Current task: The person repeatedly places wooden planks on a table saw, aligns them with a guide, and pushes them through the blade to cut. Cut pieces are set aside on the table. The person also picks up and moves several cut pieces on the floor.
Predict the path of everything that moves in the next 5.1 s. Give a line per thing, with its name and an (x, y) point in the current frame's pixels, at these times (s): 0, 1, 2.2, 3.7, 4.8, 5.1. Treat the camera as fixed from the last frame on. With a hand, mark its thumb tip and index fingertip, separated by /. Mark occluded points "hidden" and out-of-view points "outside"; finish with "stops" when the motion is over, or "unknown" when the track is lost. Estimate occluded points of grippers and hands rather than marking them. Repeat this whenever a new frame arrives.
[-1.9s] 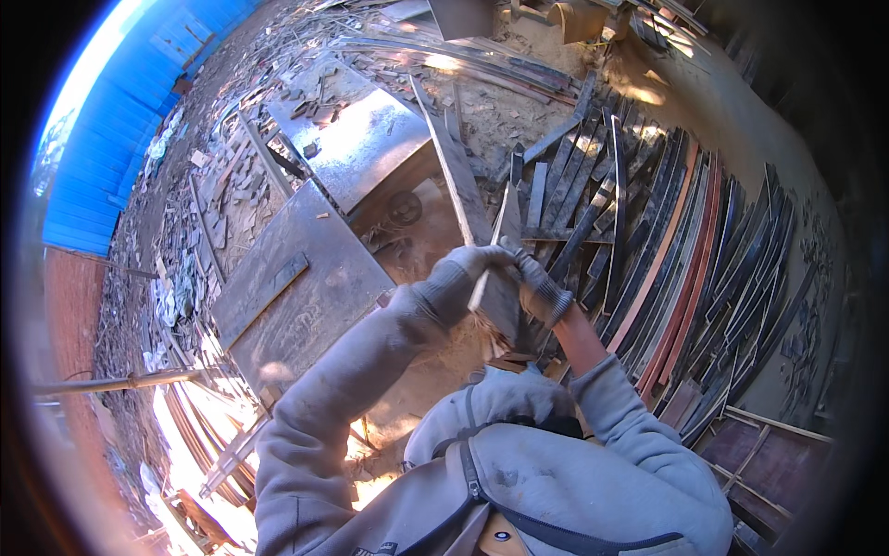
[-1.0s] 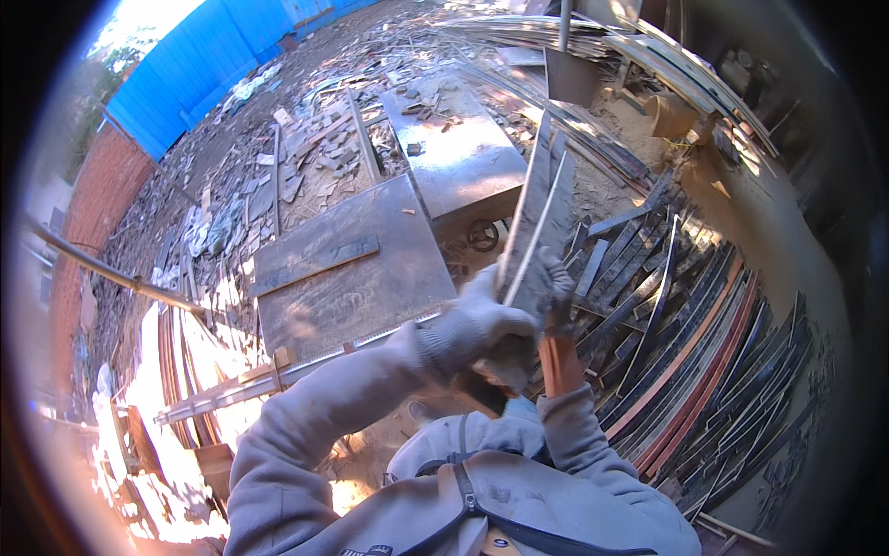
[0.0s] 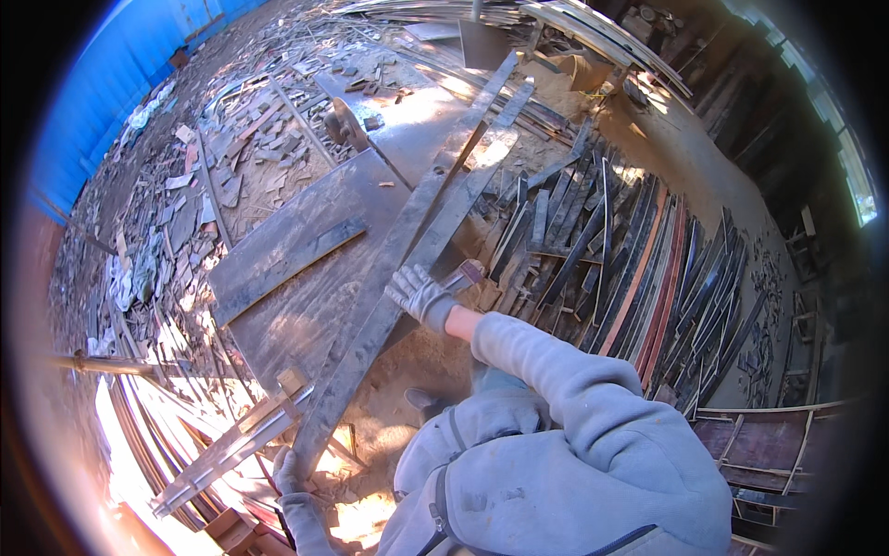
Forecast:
bundle of long dark planks: (403, 264) (387, 295) (384, 300) (410, 317) (458, 276) (462, 280)
left hand: (289, 452)/(286, 446) (302, 447)/(300, 441) (316, 451)/(299, 458) (347, 448)/(327, 429) (373, 347)/(356, 330) (369, 353)/(353, 334)
right hand: (406, 308)/(386, 284) (440, 22)/(445, 21) (455, 192)/(460, 189) (481, 201)/(456, 200) (551, 220)/(529, 207) (552, 227)/(529, 212)

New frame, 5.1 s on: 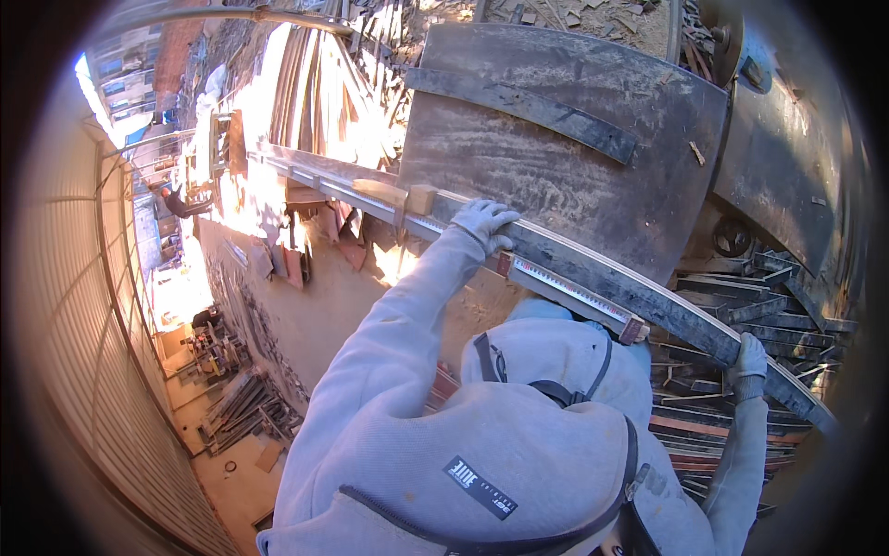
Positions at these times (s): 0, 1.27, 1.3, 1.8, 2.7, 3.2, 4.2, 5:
bundle of long dark planks: (639, 296) (674, 311) (674, 311) (670, 305) (677, 309) (671, 308) (672, 311) (734, 378)
sliding saw table with ruler fence: (563, 156) (576, 157) (576, 159) (579, 160) (599, 186) (587, 199) (593, 226) (559, 266)
left hand: (507, 245)/(516, 214) (570, 262)/(574, 240) (570, 261)/(574, 240) (575, 253)/(576, 236) (572, 247)/(573, 232) (573, 247)/(572, 231) (571, 252)/(570, 238) (579, 243)/(575, 227)
right hand: (732, 364)/(745, 333) (723, 354)/(734, 329) (724, 353)/(735, 329) (719, 337)/(727, 322) (715, 333)/(719, 318) (700, 321)/(711, 307) (713, 315)/(722, 302) (712, 340)/(724, 327)

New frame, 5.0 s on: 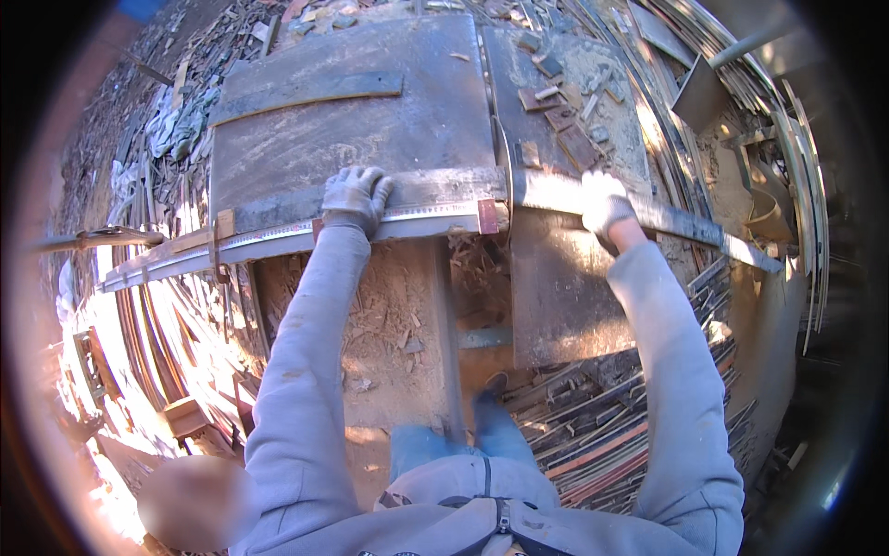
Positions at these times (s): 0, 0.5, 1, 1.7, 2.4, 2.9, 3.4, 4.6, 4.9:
bundle of long dark planks: (639, 211) (647, 218) (651, 233) (631, 266) (629, 275) (628, 280) (562, 313) (475, 450) (472, 453)
sliding saw table with ruler fence: (354, 118) (347, 144) (341, 349) stops
stack of short dark planks: (375, 192) (361, 204) (309, 287) (296, 232) (285, 256) (290, 258) (282, 264) stops
left hand: (389, 181)/(380, 175) (410, 214)/(385, 193) (347, 326)/(350, 278) (318, 251)/(330, 215) (300, 277)/(296, 227) (336, 307)/(345, 288) (325, 396)/(340, 402) (358, 460)/(354, 434) (354, 464)/(350, 438)
right hand: (589, 204)/(588, 185) (613, 278)/(606, 256) (607, 305)/(601, 289) (613, 326)/(598, 298) (615, 330)/(598, 295) (612, 326)/(593, 297) (410, 386)/(409, 378) (576, 433)/(570, 412) (572, 436)/(563, 412)

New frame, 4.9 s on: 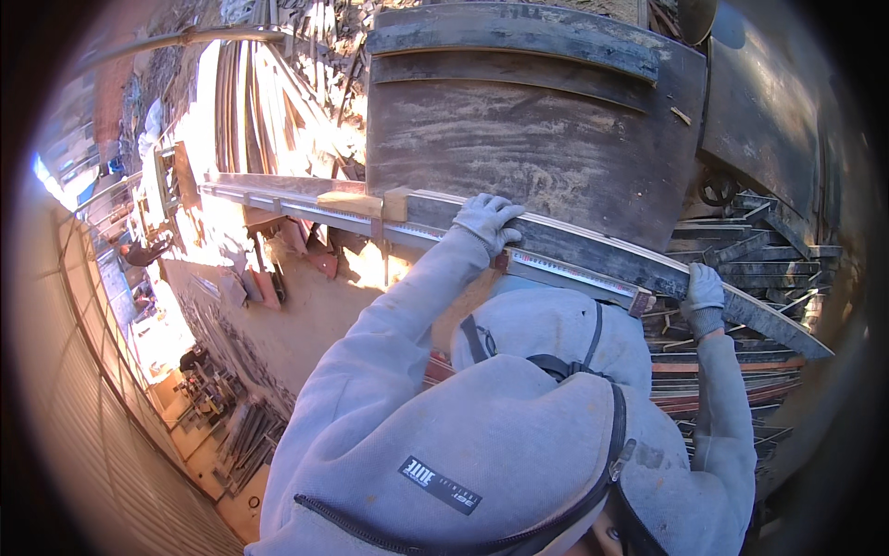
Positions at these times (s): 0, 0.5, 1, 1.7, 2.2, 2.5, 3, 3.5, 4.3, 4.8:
bundle of long dark planks: (618, 260) (638, 271) (650, 269) (653, 267) (651, 267) (723, 309) (724, 375) (757, 447) (751, 456) (724, 439)
sliding saw table with ruler fence: (528, 128) (539, 136) (551, 122) (563, 125) (565, 133) (569, 137) (560, 149) (518, 352) stops
stack of short dark planks: hidden hidden hidden hidden hidden (553, 227) (548, 251) (536, 418) (493, 323) (513, 328)
left hand: (515, 235)/(520, 209) (525, 245)/(539, 215) (566, 246)/(571, 223) (570, 234)/(571, 215) (570, 234)/(570, 217) (572, 229)/(570, 210) (583, 268)/(573, 232) (555, 429)/(572, 391) (473, 332)/(451, 323) (529, 376)/(495, 326)
right hand: (689, 291)/(692, 264) (697, 299)/(701, 273) (694, 297)/(701, 269) (696, 289)/(701, 269) (695, 289)/(699, 270) (694, 286)/(701, 266) (676, 380)/(678, 364) (705, 453)/(711, 439) (701, 461)/(706, 445) (654, 443)/(654, 427)

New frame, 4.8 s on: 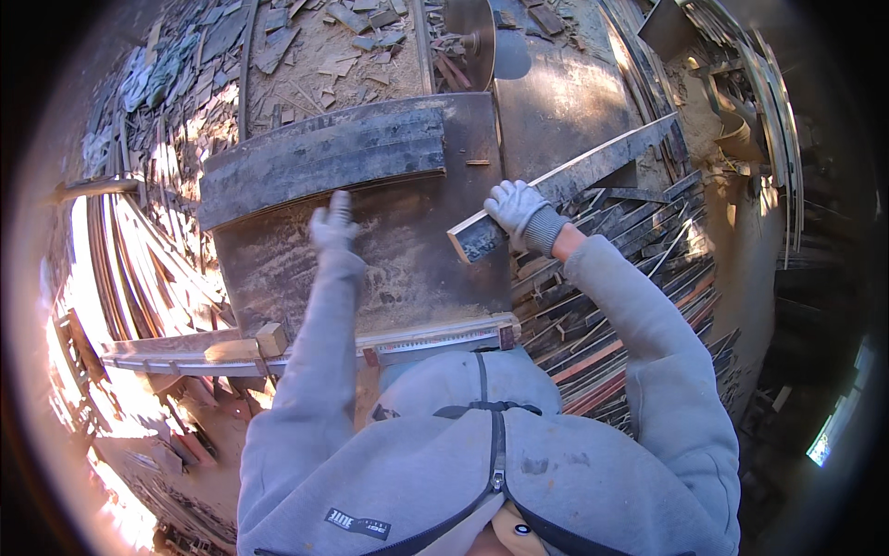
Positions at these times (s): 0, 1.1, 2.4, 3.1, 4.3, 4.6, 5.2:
bundle of long dark planks: (569, 181) (602, 296) (546, 404) (520, 448) (572, 478) (653, 418) (668, 303)
sliding saw table with ruler fence: (364, 225) (362, 232) (360, 224) (355, 211) (386, 170) stops
small dark plank offcut: (481, 239) (467, 306) (474, 301) (469, 293) hidden hidden hidden
left hand: (348, 198)/(325, 200) (469, 321)/(457, 289) (462, 335)/(464, 291) (458, 328)/(465, 288) (651, 500)/(666, 490) (671, 427)/(695, 413) (506, 304)/(541, 281)
right hand: (512, 228)/(495, 210) (609, 332)/(626, 308) (536, 431)/(557, 419) (503, 468)/(525, 462) (562, 485)/(582, 472) (637, 419)/(652, 408) (709, 297)/(722, 280)

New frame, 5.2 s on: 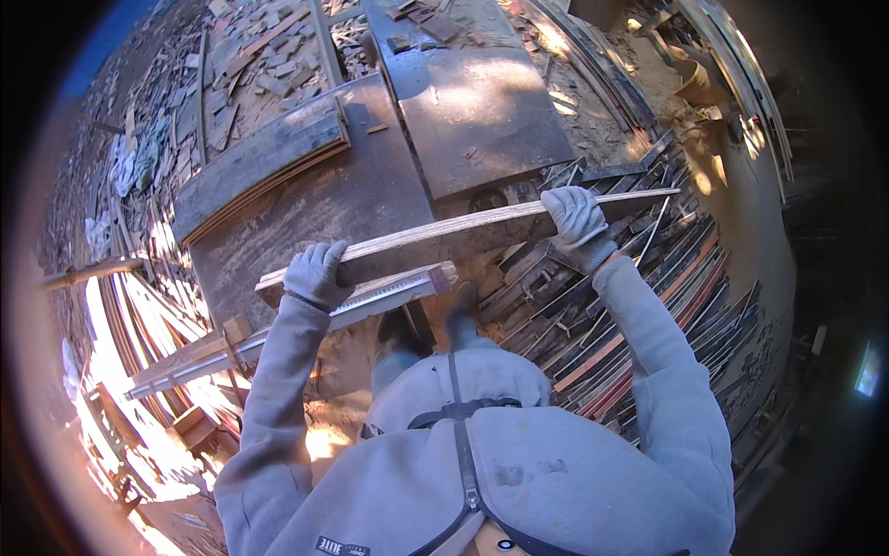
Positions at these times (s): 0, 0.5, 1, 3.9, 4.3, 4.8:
bundle of long dark planks: (479, 234) (423, 245) (386, 273) (413, 243) (410, 266) (419, 265)
left hand: (344, 268)/(348, 241) (344, 278)/(329, 257) (308, 305)/(301, 288) (328, 281)/(314, 271) (332, 295)/(316, 286) (374, 297)/(355, 272)
right hand: (552, 222)/(546, 198) (496, 230)/(485, 206) (472, 252)/(445, 223) (538, 199)/(527, 173) (537, 236)/(526, 208) (514, 241)/(506, 219)

